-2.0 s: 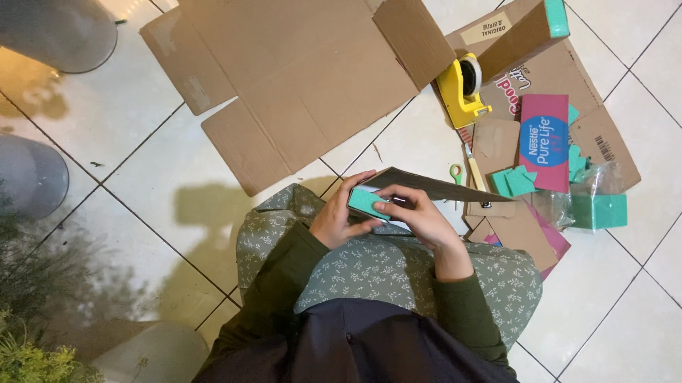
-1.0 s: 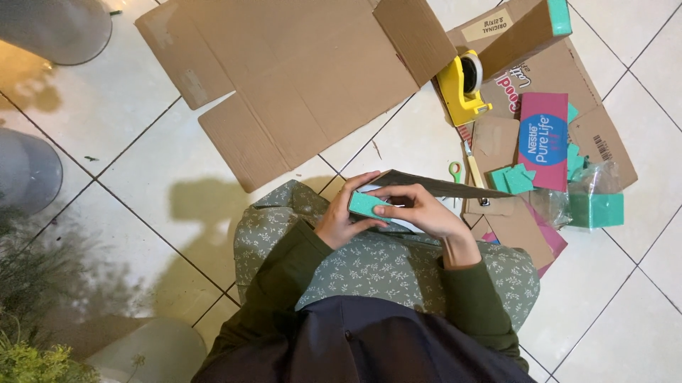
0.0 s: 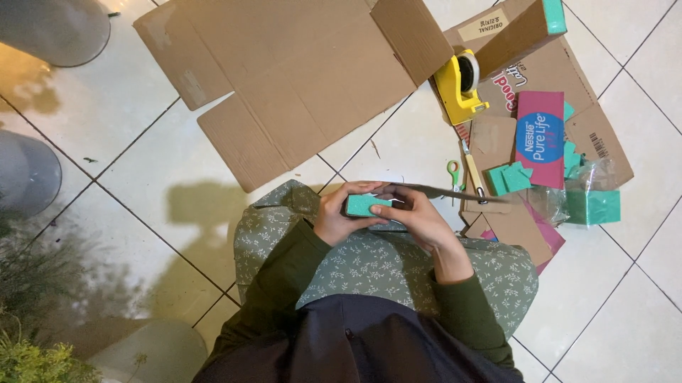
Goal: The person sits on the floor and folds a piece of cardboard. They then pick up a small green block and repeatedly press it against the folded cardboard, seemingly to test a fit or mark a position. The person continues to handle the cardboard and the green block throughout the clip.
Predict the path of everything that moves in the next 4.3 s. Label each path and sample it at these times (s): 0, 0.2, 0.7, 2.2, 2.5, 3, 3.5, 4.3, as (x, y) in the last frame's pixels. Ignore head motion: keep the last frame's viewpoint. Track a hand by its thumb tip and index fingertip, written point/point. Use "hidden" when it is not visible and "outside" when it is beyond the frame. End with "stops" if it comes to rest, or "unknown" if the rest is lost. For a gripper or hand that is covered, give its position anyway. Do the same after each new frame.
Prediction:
small green foam block: (368, 206) (368, 207) (368, 209) (358, 169) (359, 168) (360, 167) (363, 116) (368, 157)
creased brown cardboard sheet: (424, 189) (423, 190) (422, 179) (436, 217) (435, 216) (437, 215) (409, 180) (450, 180)
left hand: (383, 220)/(369, 192) (386, 219)/(371, 191) (386, 221)/(380, 195) (382, 172)/(363, 153) (385, 168)/(364, 156) (383, 166)/(358, 160) (387, 118)/(361, 112) (399, 159)/(366, 148)
right hand: (369, 211)/(372, 192) (371, 209)/(383, 189) (366, 214)/(378, 193) (391, 176)/(380, 166) (363, 200)/(382, 161) (378, 187)/(380, 161) (393, 128)/(387, 116) (390, 155)/(387, 147)

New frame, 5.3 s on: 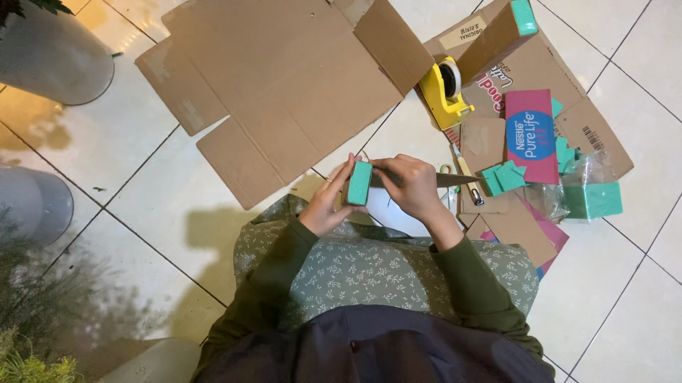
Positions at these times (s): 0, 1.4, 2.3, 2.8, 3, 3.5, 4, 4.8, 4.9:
small green foam block: (359, 183) (361, 193) (362, 196) (364, 198) (362, 198) (355, 196) stops
creased brown cardboard sheet: (439, 180) (396, 164) (392, 158) (393, 157) (391, 156) (389, 156) (360, 108) (347, 116) (342, 115)
left hand: (364, 208)/(353, 156) (376, 219)/(368, 165) (377, 214)/(367, 168) (378, 220)/(366, 167) (379, 225)/(365, 167) (373, 215)/(356, 163) (336, 177)/(296, 117) (307, 152)/(312, 147) (312, 163)/(313, 157)
right hand: (377, 169)/(372, 164) (381, 203)/(372, 184) (355, 215)/(373, 186) (354, 214)/(376, 187) (350, 221)/(383, 183) (408, 199)/(417, 177) (411, 184)/(420, 169) (359, 188)/(359, 185) (367, 193)/(366, 174)

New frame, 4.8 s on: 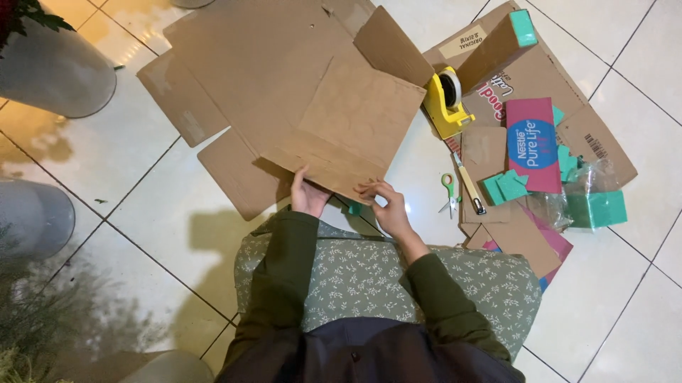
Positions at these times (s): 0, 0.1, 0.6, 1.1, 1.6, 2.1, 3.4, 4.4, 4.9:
small green foam block: (355, 209) (355, 209) (373, 204) (427, 188) stops
creased brown cardboard sheet: (347, 128) (342, 126) (341, 125) (341, 133) (353, 139) (346, 140) (356, 142) (347, 138) (352, 137)
left hand: (307, 164)/(313, 158) (313, 173)/(314, 167) (314, 169)/(307, 166) (310, 181)/(299, 186) (298, 162)/(304, 171) (323, 177)/(311, 179) (290, 168)/(287, 174) (356, 192)/(351, 198) (347, 193)/(341, 199)
right hand: (359, 200)/(359, 197) (368, 205)/(367, 185) (363, 212)/(395, 194) (351, 225)/(337, 199) (348, 208)/(347, 199) (360, 203)/(379, 191) (367, 209)/(366, 210) (357, 198)/(360, 201) (356, 203)/(360, 207)

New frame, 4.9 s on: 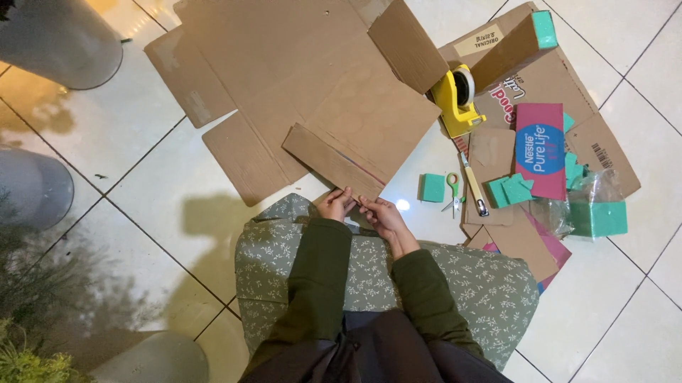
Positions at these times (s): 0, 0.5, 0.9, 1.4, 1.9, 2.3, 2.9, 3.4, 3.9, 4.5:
small green foam block: (432, 188) (432, 188) (432, 188) (432, 188) (432, 188) (432, 188) (432, 188) (430, 188) (399, 166) (373, 193)
creased brown cardboard sheet: (360, 131) (367, 134) (362, 134) (363, 135) (363, 135) (360, 134) (357, 135) (356, 136) (350, 116) (372, 136)
left hand: (352, 187)/(344, 192) (351, 186)/(343, 188) (345, 187)/(338, 191) (331, 178)/(328, 185) (345, 183)/(337, 190) (347, 185)/(338, 190) (317, 180)/(296, 178) (308, 153)/(282, 164) (302, 172)/(289, 168) (352, 210)/(337, 169)
right hand: (360, 197)/(364, 202) (364, 200)/(370, 205) (360, 201)/(365, 206) (356, 205)/(360, 210) (361, 201)/(364, 208) (358, 201)/(364, 206) (420, 192)/(425, 183) (417, 199)/(441, 198) (390, 184)/(418, 165) (363, 211)/(386, 199)

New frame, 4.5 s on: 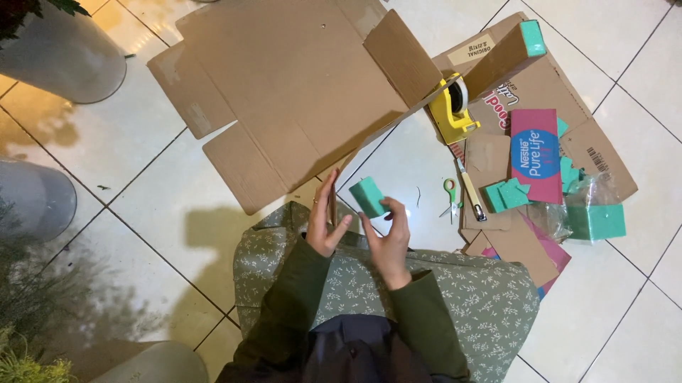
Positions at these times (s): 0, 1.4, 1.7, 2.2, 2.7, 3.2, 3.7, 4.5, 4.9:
small green foam block: (369, 197) (384, 203) (382, 198) (384, 203) (385, 211) (387, 214) (383, 219) (390, 213) (389, 212)
creased brown cardboard sheet: (368, 141) (366, 128) (369, 129) (377, 132) (375, 139) (376, 140) (376, 141) (357, 124) (331, 120)
left hand: (349, 214)/(334, 174) (319, 211)/(314, 197) (330, 216)/(328, 200) (346, 223)/(346, 208) (346, 227)/(352, 208) (346, 233)/(357, 213) (342, 225)/(340, 198) (272, 159)/(270, 150) (247, 145)/(242, 142)
right hand: (361, 215)/(383, 203) (406, 213)/(392, 202) (403, 210)/(382, 214) (402, 214)/(383, 211) (382, 232)/(398, 211) (393, 227)/(406, 213) (391, 231)/(402, 214) (396, 232)/(406, 202) (396, 220)/(405, 202)

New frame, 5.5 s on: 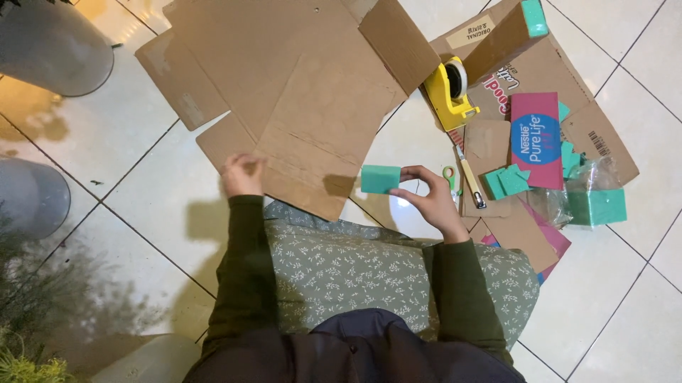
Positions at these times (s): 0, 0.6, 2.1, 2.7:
small green foam block: (379, 179) (398, 166) (437, 187) (437, 187)
pink Nestle Pure Life cardboard piece: (536, 139) (536, 139) (541, 136) (548, 125)
left hand: (260, 163)/(256, 160) (288, 166)/(265, 150) (257, 162)/(242, 166) (258, 163)/(244, 164)
right hand: (390, 193)/(398, 172) (405, 172)/(407, 171) (533, 169)/(547, 172) (555, 171)/(559, 171)

